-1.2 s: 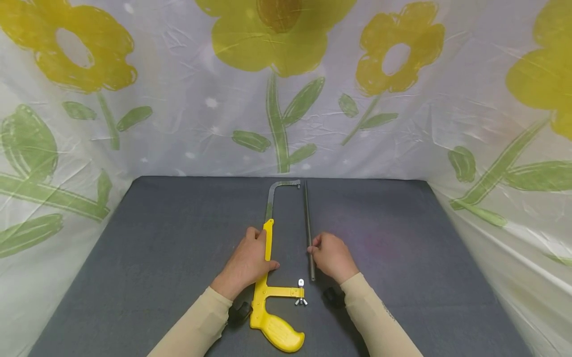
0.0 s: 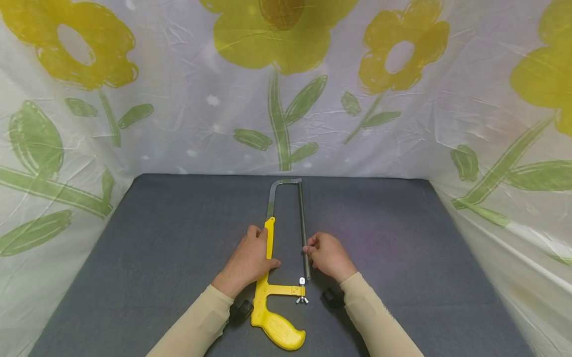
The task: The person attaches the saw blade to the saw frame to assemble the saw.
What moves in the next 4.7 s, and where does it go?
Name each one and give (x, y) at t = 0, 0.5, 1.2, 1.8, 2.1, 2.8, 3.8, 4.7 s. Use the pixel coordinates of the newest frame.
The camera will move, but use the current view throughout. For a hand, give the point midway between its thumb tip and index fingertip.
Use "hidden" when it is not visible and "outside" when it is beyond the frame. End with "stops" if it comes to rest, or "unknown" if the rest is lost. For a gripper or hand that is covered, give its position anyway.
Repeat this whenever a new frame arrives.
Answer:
right hand: (301, 248) (301, 248) (298, 250) (296, 251) (296, 252) (297, 252) (296, 302) (293, 301)

